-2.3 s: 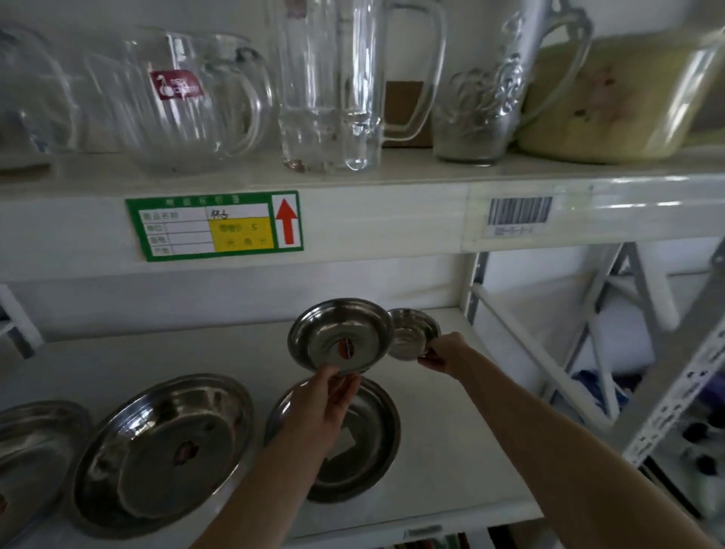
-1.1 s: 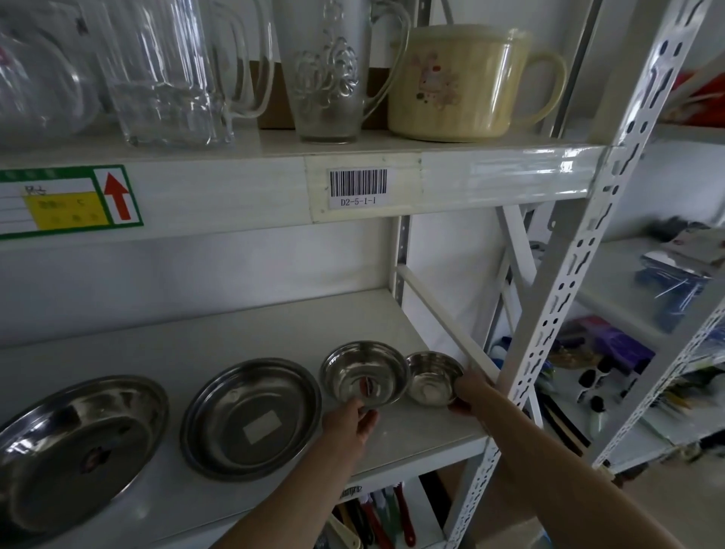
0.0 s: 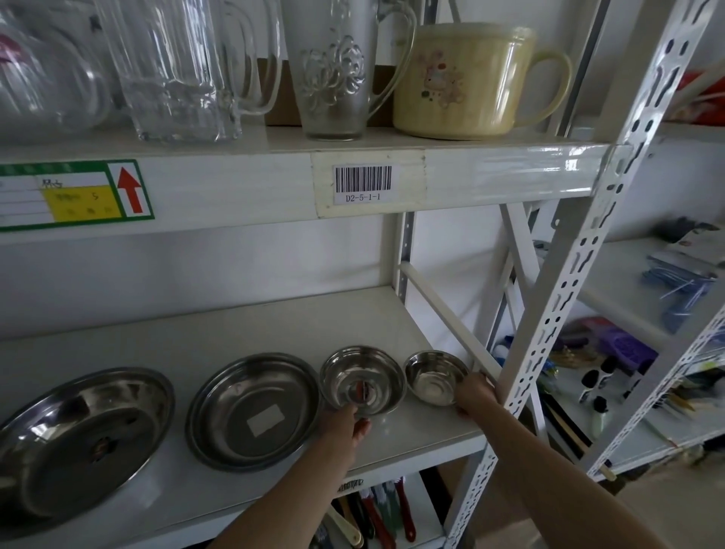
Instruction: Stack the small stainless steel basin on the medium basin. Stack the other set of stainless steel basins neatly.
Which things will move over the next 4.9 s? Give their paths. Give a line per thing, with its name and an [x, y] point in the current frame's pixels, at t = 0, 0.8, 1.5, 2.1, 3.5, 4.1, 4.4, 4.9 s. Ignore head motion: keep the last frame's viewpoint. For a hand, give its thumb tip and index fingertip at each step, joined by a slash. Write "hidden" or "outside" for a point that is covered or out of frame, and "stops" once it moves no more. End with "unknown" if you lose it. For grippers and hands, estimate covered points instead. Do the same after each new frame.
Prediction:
large deep steel basin with flower sticker: [77, 447] [77, 447] [77, 447] [77, 447] [85, 444] [91, 418] [38, 399] outside
left hand: [363, 410]/[358, 411] [358, 426]/[351, 428] [330, 451]/[326, 454] [225, 473]/[222, 492] outside outside outside outside
right hand: [462, 386]/[464, 384] [452, 419]/[458, 416] [410, 400]/[412, 413] [292, 405]/[293, 414] [137, 379]/[166, 374] [155, 360]/[165, 367] [115, 335]/[121, 347] outside

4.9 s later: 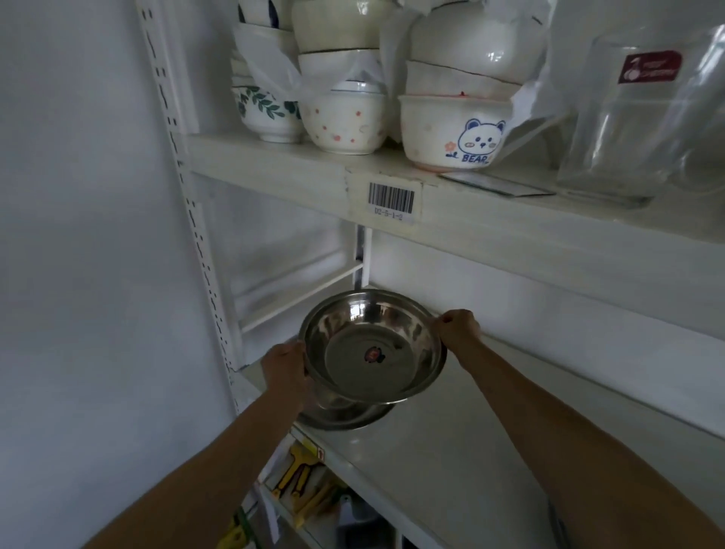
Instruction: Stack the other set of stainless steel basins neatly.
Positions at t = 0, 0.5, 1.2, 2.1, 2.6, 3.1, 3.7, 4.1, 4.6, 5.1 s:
large deep steel basin with flower sticker: [373, 346] [339, 361] [339, 375] [341, 379] [398, 392] [443, 421] [447, 437] [449, 446] stops
wide shallow steel basin with orange sticker: [343, 408] [343, 408] [343, 408] [339, 379] [397, 393] [442, 423] [447, 440] [450, 451] stops
left hand: [301, 345]/[304, 344] [279, 369]/[282, 367] [278, 373]/[277, 377] [284, 381]/[285, 383] [334, 383]/[334, 398] [374, 409]/[378, 423] [376, 423]/[376, 445] [421, 409]/[416, 410] [562, 524]/outside [577, 537]/outside
right hand: [435, 323]/[432, 332] [398, 340]/[397, 348] [403, 354]/[401, 356] [396, 360]/[398, 370] [455, 379]/[456, 385] [507, 401]/[507, 413] [521, 427]/[513, 433] [559, 419]/[556, 431] [722, 525]/[715, 528] outside

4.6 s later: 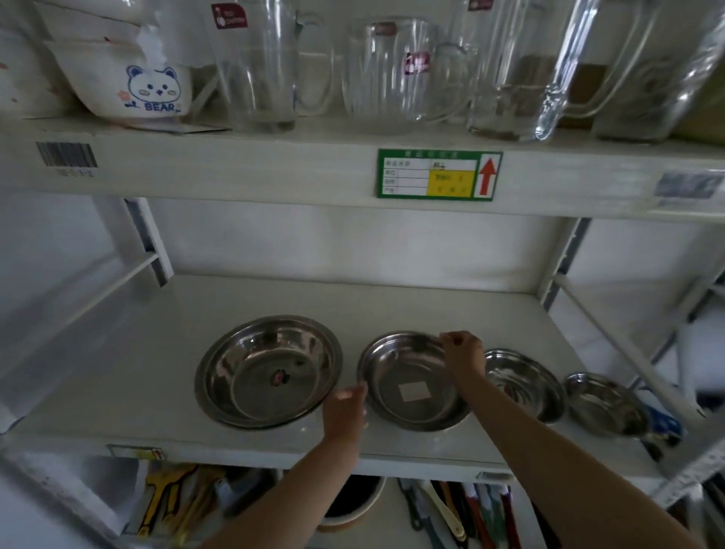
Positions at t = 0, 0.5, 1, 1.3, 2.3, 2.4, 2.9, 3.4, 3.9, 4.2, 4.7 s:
medium steel basin with white label: [413, 381] [413, 381] [417, 381] [417, 379] [388, 349] [368, 337] [279, 344] [261, 367] [265, 367] [265, 367] [273, 371]
left hand: [364, 384]/[366, 399] [380, 389]/[381, 412] [371, 374]/[368, 386] [371, 371]/[372, 381] [330, 347]/[339, 349] [312, 340]/[322, 343] [225, 353]/[225, 359] [205, 381]/[202, 389] [209, 379]/[200, 383] [208, 380]/[201, 382] [227, 380]/[212, 389]
right hand: [442, 334]/[442, 339] [488, 393]/[485, 412] [465, 386]/[460, 402] [470, 379]/[457, 393] [450, 349]/[434, 369] [431, 333]/[419, 357] [337, 329]/[332, 335] [323, 350]/[324, 349] [331, 351]/[332, 351] [330, 352]/[333, 349] [326, 361]/[346, 347]

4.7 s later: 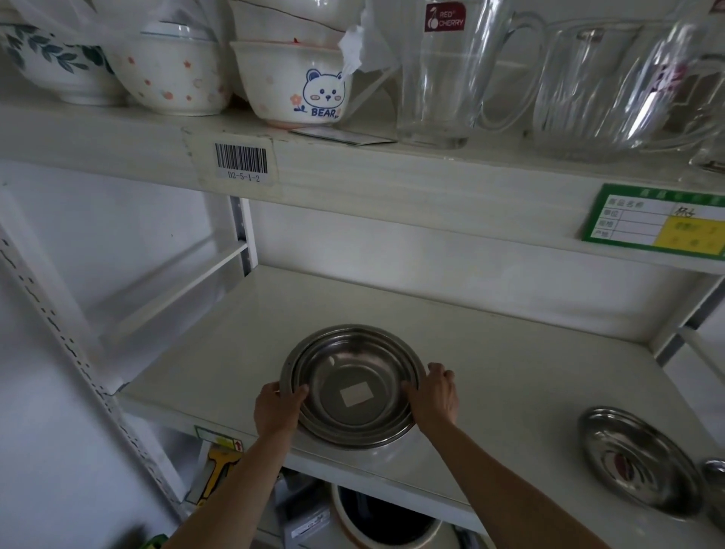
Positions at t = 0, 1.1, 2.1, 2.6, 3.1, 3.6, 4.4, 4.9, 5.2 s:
small steel basin with red oval sticker: [639, 463] [639, 463] [639, 463] [639, 463] [642, 462] [636, 453] [542, 367] [445, 371] [438, 386]
smallest plain steel bowl: [716, 489] [716, 489] [716, 489] [716, 489] [724, 502] outside [656, 413] [545, 358] [485, 353]
medium steel basin with white label: [355, 386] [433, 398] [450, 413] stops
large deep steel basin with flower sticker: [353, 386] [432, 400] [450, 414] stops
wide shallow steel basin with orange sticker: [353, 388] [433, 401] [450, 415] stops
left hand: [308, 386]/[290, 390] [377, 388]/[369, 390] [447, 361]/[430, 354] [586, 447]/[592, 455] [618, 471]/[589, 474] [600, 463]/[590, 464] [521, 388]/[513, 380] [426, 380]/[418, 371] [418, 391]/[407, 379]
right hand: [407, 384]/[429, 372] [484, 406]/[483, 412] [555, 393]/[562, 398] outside outside outside [685, 450]/[676, 447] [568, 388]/[561, 386] [511, 372]/[508, 375]

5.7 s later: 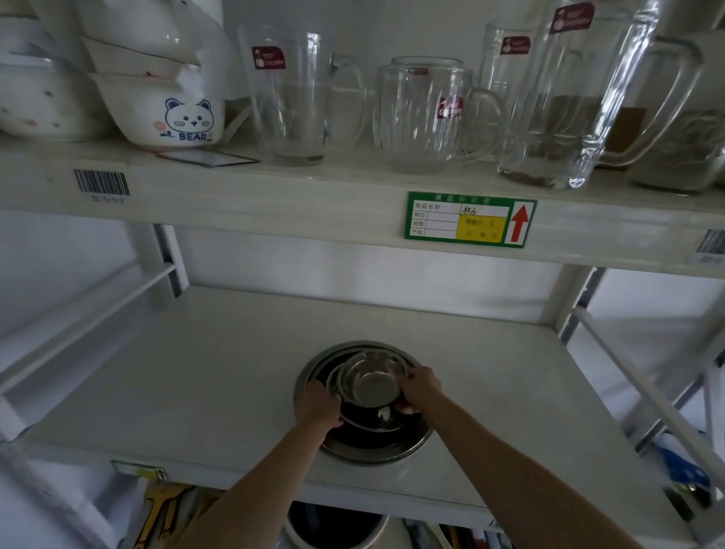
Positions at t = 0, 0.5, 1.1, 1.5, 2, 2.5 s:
smallest plain steel bowl: [374, 379] [369, 393] stops
left hand: [336, 398]/[330, 399] [328, 401]/[323, 399] [323, 383]/[290, 358] [341, 389]/[288, 383] [342, 393]/[291, 383] [342, 393]/[293, 386]
right hand: [403, 381]/[400, 387] [396, 396]/[398, 400] [401, 381]/[419, 366] [391, 385]/[430, 387] [395, 390]/[427, 389] [401, 390]/[431, 387]

